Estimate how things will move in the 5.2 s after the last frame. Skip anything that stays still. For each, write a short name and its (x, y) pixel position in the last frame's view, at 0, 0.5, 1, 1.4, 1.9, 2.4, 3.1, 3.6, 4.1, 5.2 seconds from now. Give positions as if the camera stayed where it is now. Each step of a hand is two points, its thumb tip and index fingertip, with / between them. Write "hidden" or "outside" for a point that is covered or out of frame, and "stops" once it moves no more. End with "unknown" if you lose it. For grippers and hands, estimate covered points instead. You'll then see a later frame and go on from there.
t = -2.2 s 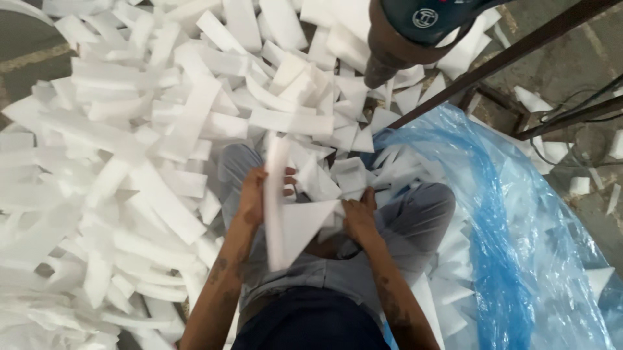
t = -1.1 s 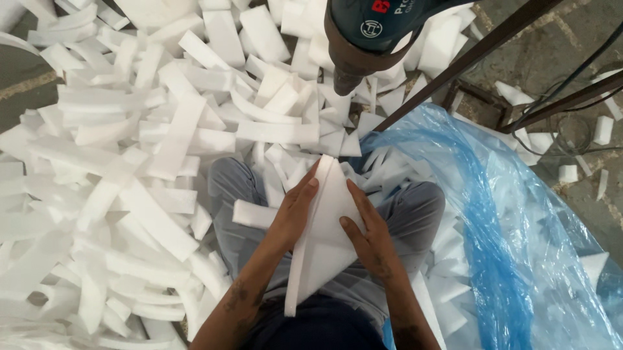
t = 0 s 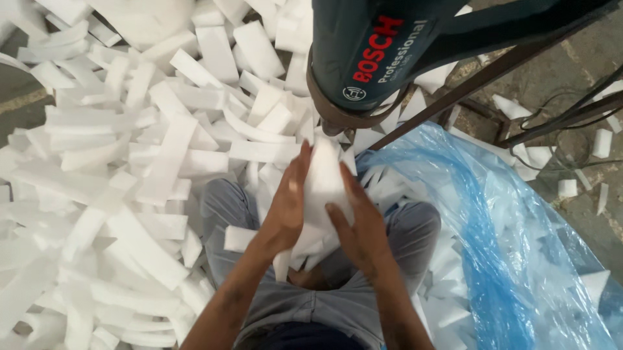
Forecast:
white foam strip with triangular pieces: (316, 199) (309, 255) (286, 197) (333, 209) (339, 227) (329, 238) (321, 228) (316, 183) (315, 179) (304, 230)
left hand: (295, 181)/(302, 144) (304, 234)/(287, 197) (253, 206)/(242, 191) (294, 224)/(271, 198) (311, 237)/(314, 205) (319, 243)/(326, 209) (311, 223)/(318, 197) (305, 174)/(309, 148) (316, 187)/(326, 159) (291, 225)/(294, 196)
right hand: (330, 205)/(345, 165) (308, 242)/(309, 199) (299, 249)/(302, 222) (334, 224)/(362, 199) (373, 213)/(382, 176) (362, 219)/(362, 178) (354, 202)/(343, 173) (350, 153)/(333, 134) (345, 165)/(355, 133) (349, 219)/(352, 198)

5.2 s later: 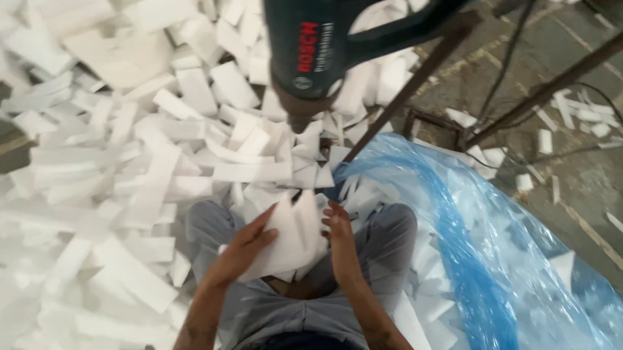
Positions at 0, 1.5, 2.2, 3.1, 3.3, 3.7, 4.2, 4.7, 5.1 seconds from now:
white foam strip with triangular pieces: (288, 236) (302, 220) (293, 166) (303, 230) (410, 202) hidden hidden hidden hidden
curved white foam strip: (268, 254) (268, 254) (268, 254) (268, 254) (268, 254) (268, 254) (262, 239) (245, 230) (220, 288)
long flat white foam strip: (136, 272) (136, 272) (136, 272) (136, 272) (136, 272) (140, 278) (144, 286) (221, 245) (221, 245)
left hand: (275, 232)/(276, 206) (290, 213)/(290, 188) (285, 164)/(275, 138) (266, 215)/(249, 197) (212, 212)/(189, 200) (177, 231)/(125, 222) (150, 238)/(105, 235) (241, 214)/(225, 206) (202, 247)/(218, 247)
right hand: (328, 221)/(330, 203) (326, 194)/(313, 183) (315, 149)/(310, 129) (322, 231)/(315, 224) (429, 212)/(413, 194) (390, 206)/(386, 188) (286, 255)/(287, 244) (265, 266)/(263, 238) (317, 174)/(323, 160)

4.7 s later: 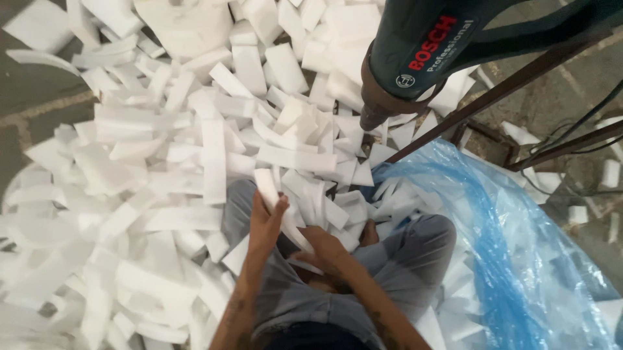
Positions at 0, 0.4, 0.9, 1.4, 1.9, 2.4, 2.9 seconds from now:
curved white foam strip: (283, 216) (253, 267) (305, 243) (313, 256) (319, 259) (330, 220) (335, 184)
white foam triangle: (362, 175) (361, 173) (331, 216) (341, 219) (348, 224) (352, 186) (360, 163)
left hand: (282, 200)/(266, 189) (241, 225)/(254, 227) (307, 198)/(309, 183) (317, 203)/(325, 186) (326, 210)/(330, 186) (309, 162)/(345, 153) (319, 135)/(345, 116)
right hand: (296, 254)/(297, 226) (359, 171)/(367, 158) (347, 230)/(348, 205) (352, 235)/(357, 206) (352, 240)/(361, 203) (354, 195)/(363, 168) (364, 169)/(378, 138)

